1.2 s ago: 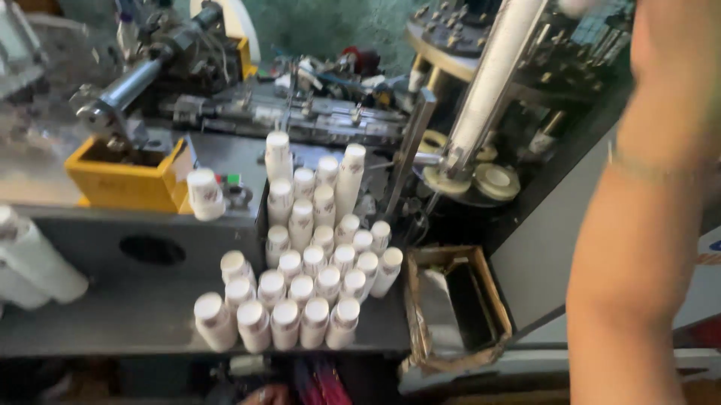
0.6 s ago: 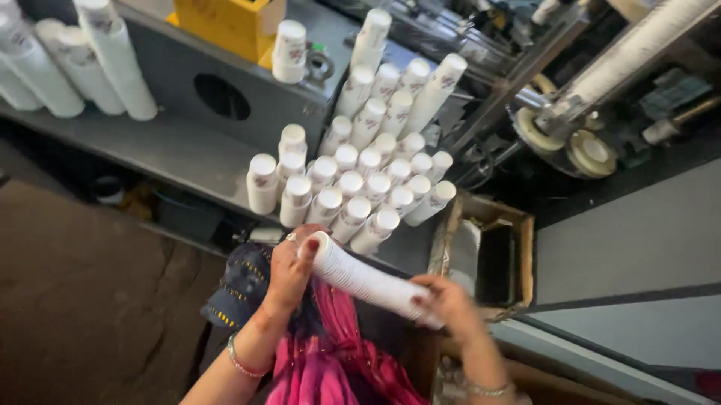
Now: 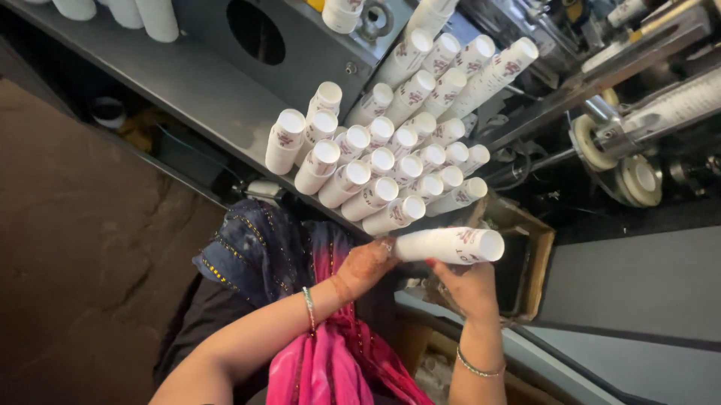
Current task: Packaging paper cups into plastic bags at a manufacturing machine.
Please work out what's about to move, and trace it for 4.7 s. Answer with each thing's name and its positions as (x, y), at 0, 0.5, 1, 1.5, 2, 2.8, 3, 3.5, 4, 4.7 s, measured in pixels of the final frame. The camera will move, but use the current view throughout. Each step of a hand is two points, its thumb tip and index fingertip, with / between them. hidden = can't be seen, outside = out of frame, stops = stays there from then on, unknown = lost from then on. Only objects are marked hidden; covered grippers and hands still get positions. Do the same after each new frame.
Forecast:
stack of white printed paper cups: (467, 245) (469, 235) (479, 239) (415, 250) (412, 234) (419, 231) stops
stack of white printed paper cups: (419, 245) (418, 236) (428, 231) (447, 209) stops
few nested paper cups: (516, 57) (516, 57) (516, 57) (516, 57) (516, 57) (526, 50) (550, 39) (433, 230) hidden hidden
left hand: (397, 259)/(395, 245) (402, 247)/(392, 251) (414, 244)/(406, 251) (382, 257)/(379, 257) (374, 257)/(370, 257) (337, 251)/(334, 250) (336, 255)/(333, 255) (352, 273)/(346, 274) (358, 279)/(355, 279) (391, 273)/(389, 271)
right hand: (429, 262)/(443, 233) (422, 249)/(440, 221) (428, 246)/(449, 221) (394, 259)/(413, 248) (390, 248)/(407, 237) (520, 43)/(536, 36) (544, 45)/(561, 35) (433, 236)/(448, 225) (499, 246)/(496, 242) (516, 277)/(516, 266)

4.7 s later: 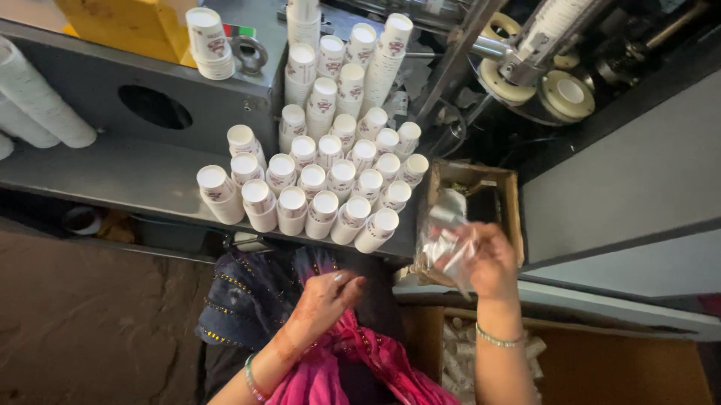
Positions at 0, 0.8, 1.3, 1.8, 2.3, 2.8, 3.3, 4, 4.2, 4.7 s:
stack of white printed paper cups: (376, 231) (376, 231) (376, 231) (386, 245) (377, 326) (375, 349) hidden hidden hidden hidden
stack of white printed paper cups: (394, 198) (394, 198) (394, 198) (394, 198) (394, 198) (394, 198) (394, 198) (394, 198) (394, 198) (379, 238)
clear plastic bag: (447, 244) (439, 316) (436, 309) (412, 225) (376, 333) (375, 349) hidden hidden hidden hidden
clear plastic bag: hidden hidden hidden hidden hidden hidden (454, 215) (427, 288) (387, 281) (381, 344)
left hand: (360, 283)/(359, 280) (370, 280)/(378, 268) (394, 323)/(394, 317) (361, 245)/(363, 242) (369, 247)/(371, 241) (407, 318)/(400, 303) (394, 293)/(394, 291) (403, 267)/(403, 257) (372, 253)/(375, 260) (372, 312)/(381, 307)
right hand: (474, 247)/(471, 237) (402, 285)/(405, 283) (384, 265)/(387, 268) (408, 238)/(406, 221) (391, 267)/(389, 264) (403, 332)/(421, 320) (454, 229)/(456, 230) (449, 281)/(445, 279) (417, 280)/(412, 277) (388, 241)/(402, 229)

